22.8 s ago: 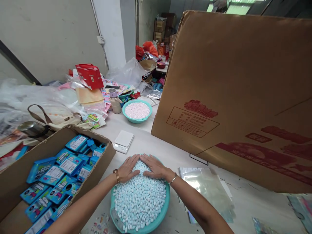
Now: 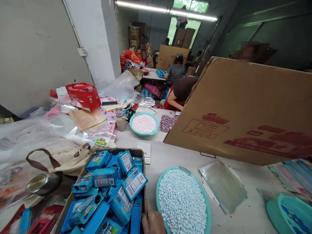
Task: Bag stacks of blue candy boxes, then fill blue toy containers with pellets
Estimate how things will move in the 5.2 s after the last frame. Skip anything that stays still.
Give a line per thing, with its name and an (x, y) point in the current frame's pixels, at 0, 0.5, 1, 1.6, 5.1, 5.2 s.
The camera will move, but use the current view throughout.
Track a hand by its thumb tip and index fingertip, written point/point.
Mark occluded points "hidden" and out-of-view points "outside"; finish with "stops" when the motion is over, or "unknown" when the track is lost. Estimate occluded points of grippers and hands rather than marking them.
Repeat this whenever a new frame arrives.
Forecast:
cardboard box of blue toy containers: (105, 194) hidden hidden (79, 211) outside outside
beige tote bag with brown handles: (68, 162) (68, 162) (68, 162) (68, 162) (78, 162) (74, 162)
right hand: (143, 212)/(143, 196) (146, 195)/(145, 191) (139, 156)/(136, 154) (104, 143)/(105, 142) (77, 153)/(81, 151) (76, 151)/(80, 148)

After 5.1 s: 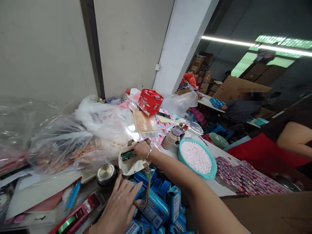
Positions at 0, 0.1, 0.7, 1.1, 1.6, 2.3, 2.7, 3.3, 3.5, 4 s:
black smartphone: (129, 155) (128, 152) outside hidden hidden hidden hidden hidden hidden hidden
left hand: (133, 198)/(146, 184) (132, 198)/(146, 184) outside/(202, 210) unknown
right hand: (133, 152)/(135, 151) (135, 151)/(137, 149) outside unknown

